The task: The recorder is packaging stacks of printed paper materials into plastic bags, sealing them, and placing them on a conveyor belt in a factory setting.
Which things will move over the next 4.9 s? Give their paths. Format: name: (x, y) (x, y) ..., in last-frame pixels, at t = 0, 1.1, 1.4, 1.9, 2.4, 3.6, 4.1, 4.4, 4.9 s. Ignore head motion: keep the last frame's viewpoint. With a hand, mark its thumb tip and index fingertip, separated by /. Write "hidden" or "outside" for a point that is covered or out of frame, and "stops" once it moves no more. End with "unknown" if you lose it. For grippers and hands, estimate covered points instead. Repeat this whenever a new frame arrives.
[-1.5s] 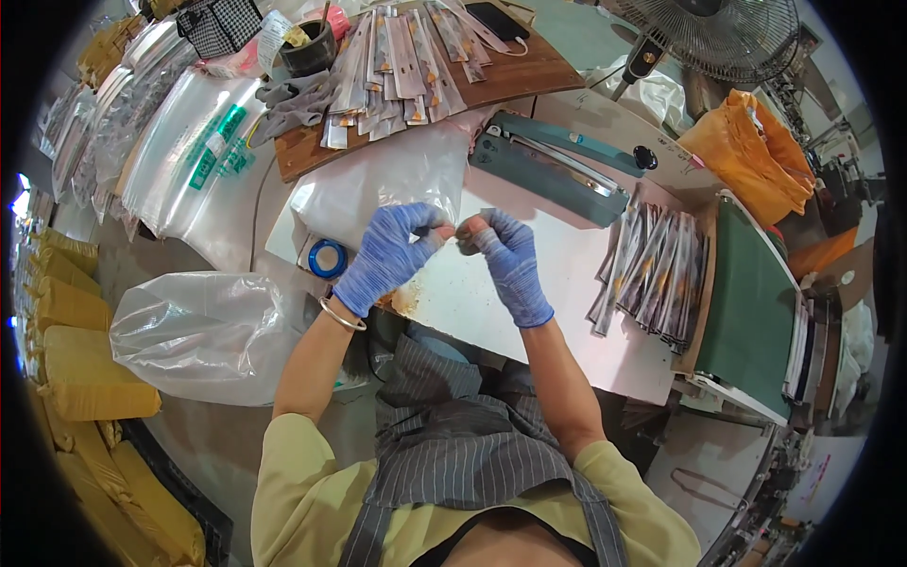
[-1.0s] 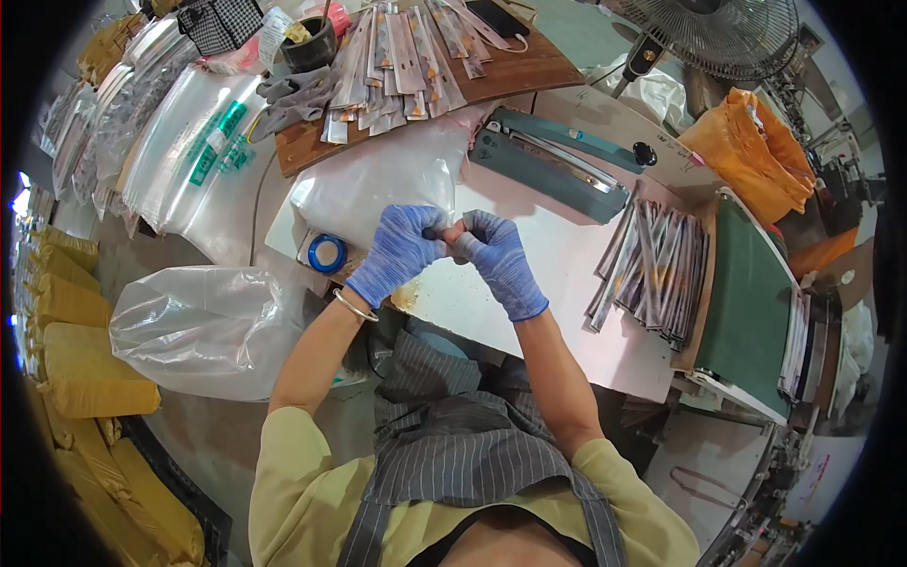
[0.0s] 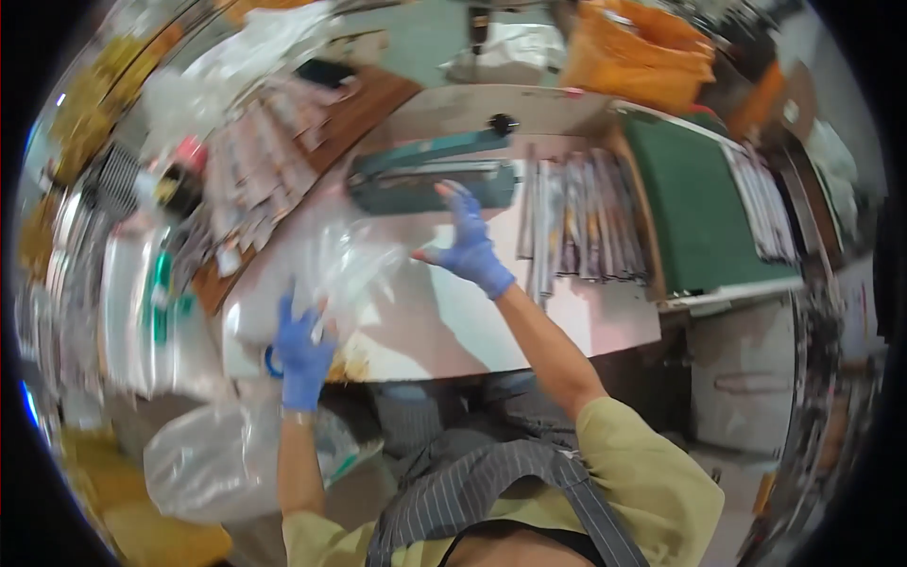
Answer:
clear plastic packaging bag: (347, 269) (347, 269) (347, 269) (347, 269) (415, 307) (525, 262) (447, 268) (470, 249) (438, 271)
bundle of printed paper sleeves: (584, 220) (531, 220) (527, 271) (480, 398) (466, 396) (527, 281) (447, 272) (471, 254) (440, 278)
teal heat sealer: (429, 176) (429, 176) (429, 176) (429, 176) (429, 176) (429, 176) (451, 172) (451, 163) (461, 161)
left hand: (341, 324)/(339, 298) (508, 248)/(511, 208) (525, 289)/(533, 236) (376, 324)/(369, 316) (441, 411)/(448, 393) (525, 269)/(516, 240) (431, 211)/(445, 217) (441, 242)/(434, 242) (328, 286)/(319, 284)
right hand: (436, 230)/(460, 183) (563, 299)/(588, 180) (524, 295)/(540, 236) (464, 317)/(446, 323) (473, 384)/(464, 362) (528, 129)/(536, 124) (519, 135)/(521, 134) (522, 120)/(524, 118) (449, 266)/(455, 240)

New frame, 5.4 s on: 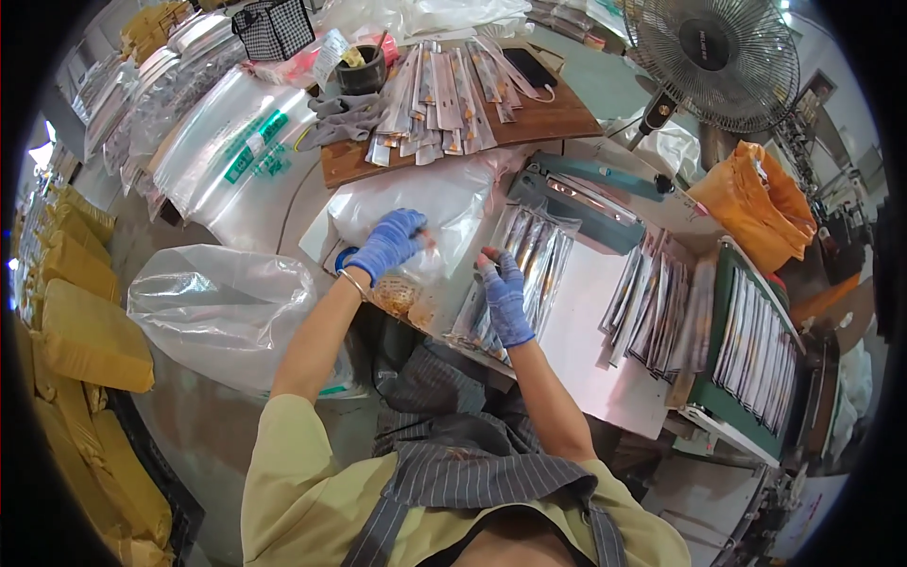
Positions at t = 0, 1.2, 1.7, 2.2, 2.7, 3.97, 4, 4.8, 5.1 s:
clear plastic packaging bag: (425, 210) (482, 224) (474, 227) (474, 227) (474, 227) (474, 227) (474, 227) (445, 243) (537, 234)
bundle of printed paper sleeves: (751, 343) (751, 343) (727, 341) (637, 313) (618, 308) (634, 322) (626, 323) (482, 394) (522, 384)
left hand: (436, 236)/(426, 228) (435, 262)/(464, 237) (603, 313)/(608, 273) (657, 279)/(619, 250) (631, 290)/(626, 278) (621, 363)/(627, 291) (615, 361)/(624, 298) (430, 330)/(453, 311) (491, 319)/(495, 302)
right hand: (481, 258)/(483, 249) (523, 234)/(562, 198) (772, 358)/(770, 373) (677, 284)/(685, 297) (641, 303)/(632, 292) (628, 359)/(665, 302) (627, 350)/(658, 297) (454, 302)/(444, 284) (542, 315)/(547, 282)

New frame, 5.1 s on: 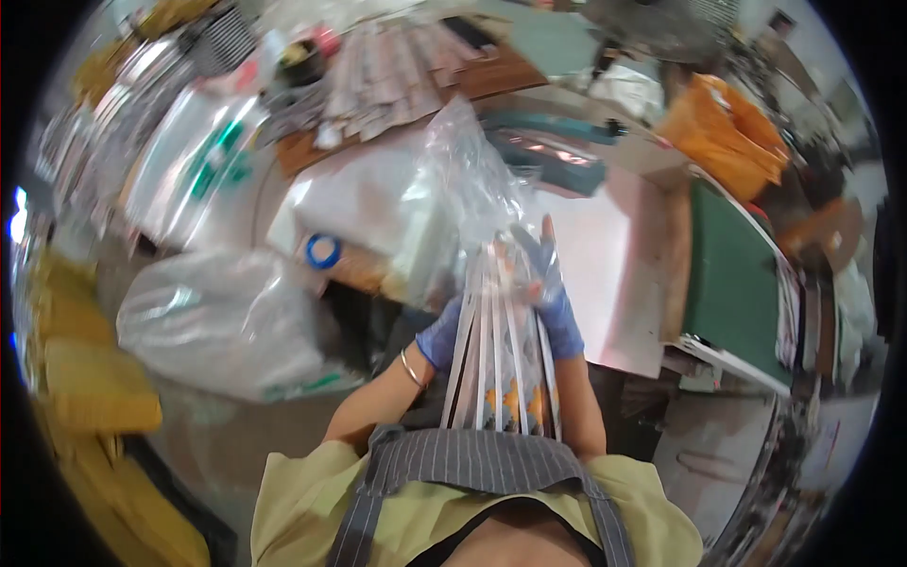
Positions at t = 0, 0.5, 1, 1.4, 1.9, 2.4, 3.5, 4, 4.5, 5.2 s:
clear plastic packaging bag: (478, 239) (478, 239) (478, 239) (478, 239) (478, 239) (478, 239) (298, 173) (223, 374) (240, 361) (240, 361)
bundle of printed paper sleeves: (474, 246) (474, 246) (474, 246) (474, 246) (474, 246) (474, 246) (298, 181) (223, 374) (240, 361) (240, 361)
clear plastic packaging bag: (482, 191) (576, 250) (558, 198) (584, 190) (604, 180) (527, 228) (264, 124) (213, 352) (238, 343) (238, 343)
bundle of printed paper sleeves: (499, 343) (565, 372) (568, 202) (595, 201) (606, 186) (528, 229) (256, 139) (212, 352) (238, 343) (238, 343)
clear plastic packaging bag: hidden hidden hidden hidden hidden hidden hidden hidden (355, 214) (389, 178)
teal heat sealer: (550, 150) (550, 150) (550, 150) (550, 150) (550, 150) (533, 147) (524, 156) stops
large clear plastic sack: (227, 323) (227, 323) (227, 323) (227, 323) (227, 323) (227, 323) (227, 323) (245, 347) (220, 351) (220, 351)
left hand: (452, 283)/(454, 265) (548, 324)/(564, 316) (512, 212)/(520, 194) (545, 115)/(549, 119) (604, 223)/(604, 195) (520, 183)/(519, 190) (181, 230)/(182, 204) (169, 389)/(166, 369) (359, 219)/(364, 211) (404, 175)/(396, 165)
right hand: (503, 269)/(502, 237) (566, 314)/(586, 285) (607, 248)/(602, 242) (668, 190)/(666, 185) (639, 141)/(643, 142) (598, 131)/(597, 130) (317, 258)/(335, 178) (253, 365)/(222, 331) (327, 353)/(313, 340) (443, 187)/(436, 189)

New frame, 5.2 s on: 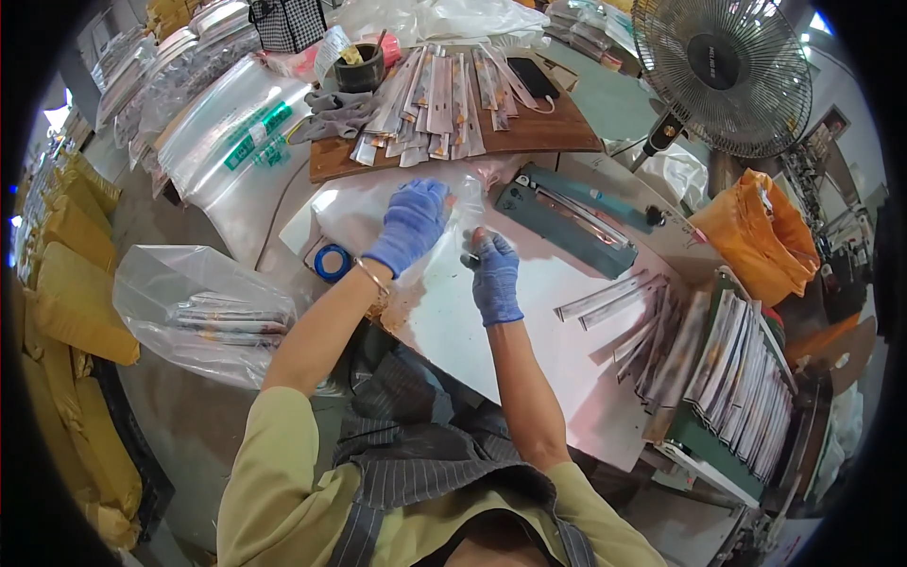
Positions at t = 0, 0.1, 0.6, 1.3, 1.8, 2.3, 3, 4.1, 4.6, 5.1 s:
clear plastic packaging bag: (432, 206) (443, 206) (437, 205) (440, 207) (440, 206) (427, 215) (455, 243) stops
bundle of printed paper sleeves: (737, 383) (737, 383) (737, 383) (737, 383) (737, 383) (737, 383) (737, 383) (630, 332) (658, 341) (519, 425)
left hand: (448, 206)/(443, 194) (470, 240)/(466, 208) (453, 251)/(440, 252) (464, 252)/(451, 248) (451, 248)/(447, 252) (463, 256)/(468, 223) (516, 317)/(523, 301) (632, 325)/(631, 311) (609, 350)/(627, 274) (493, 352)/(490, 338)
right hand: (483, 230)/(476, 230) (495, 228)/(485, 229) (483, 233)/(477, 237) (475, 239)/(471, 244) (479, 235)/(475, 245) (480, 271)/(471, 286) (662, 313)/(681, 303) (637, 326)/(627, 317) (607, 393)/(683, 326) (536, 349)/(525, 342)

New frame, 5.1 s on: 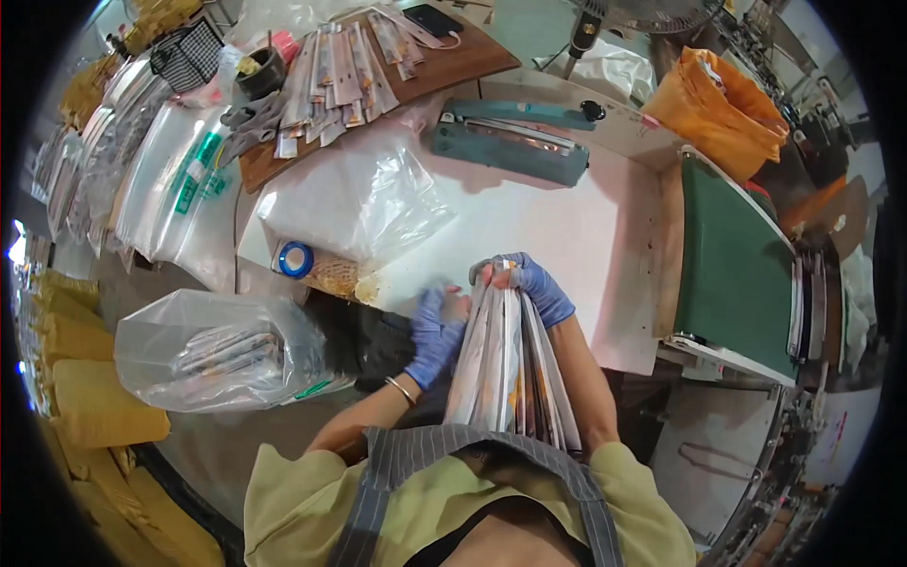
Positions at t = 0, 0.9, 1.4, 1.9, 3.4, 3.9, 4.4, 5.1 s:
clear plastic packaging bag: (390, 206) (484, 235) (532, 254) (546, 210) (428, 262) stops
bundle of printed paper sleeves: (507, 361) (492, 332) (542, 236) (545, 218) (427, 266) stops
clear plastic packaging bag: hidden hidden hidden hidden (346, 197) (356, 179) (352, 180) (400, 181)
left hand: (464, 296)/(458, 283) (483, 299)/(503, 315) (490, 210)/(502, 209) (542, 164)/(545, 155) (335, 216)/(331, 203) (398, 190)/(391, 194) (358, 176)/(359, 187) (381, 199)/(378, 192)
right hand: (501, 280)/(489, 276) (519, 284)/(530, 269) (587, 278)/(582, 272) (581, 203)/(603, 185) (546, 161)/(558, 145) (414, 218)/(417, 211) (392, 212)/(398, 204) (426, 197)/(429, 217)

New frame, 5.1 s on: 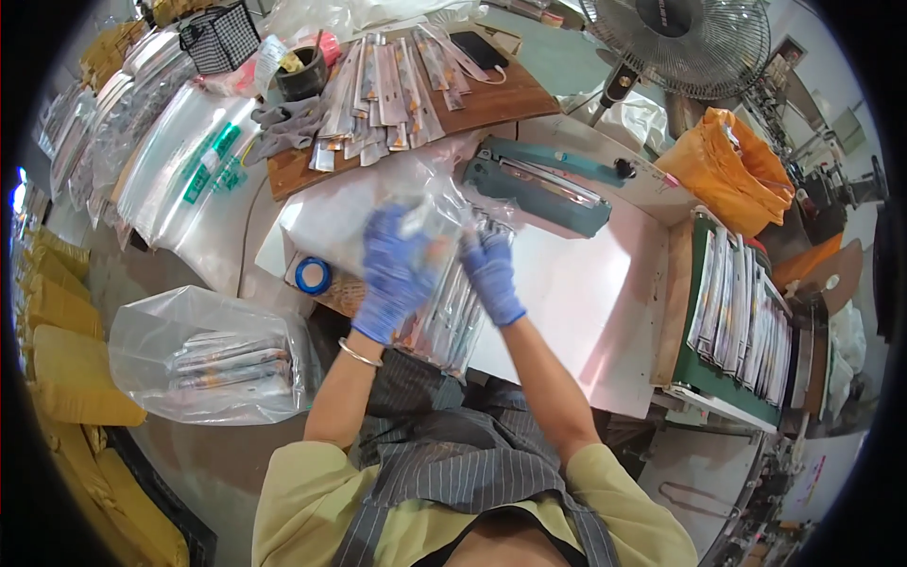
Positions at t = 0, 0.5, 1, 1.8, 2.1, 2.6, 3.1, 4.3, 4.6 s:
clear plastic packaging bag: (432, 213) (417, 212) (427, 226) (427, 226) (427, 226) (427, 226) (427, 226) (429, 265) (499, 269)
bundle of printed paper sleeves: (738, 312) (738, 312) (738, 312) (700, 326) (690, 280) (607, 280) (618, 288) (474, 393) (515, 385)
left hand: (417, 231)/(413, 223) (400, 272)/(398, 237) (724, 446)/(773, 284) (600, 269)/(593, 237) (604, 256)/(602, 247) (627, 263)/(611, 244) (596, 293)/(584, 237) (421, 345)/(433, 322) (489, 327)/(496, 324)
right hand: (458, 232)/(456, 251) (459, 222)/(498, 173) (709, 322)/(728, 311) (771, 343)/(775, 349) (701, 267)/(714, 273) (629, 252)/(611, 255) (609, 335)/(639, 277) (453, 295)/(436, 288) (543, 323)/(530, 307)

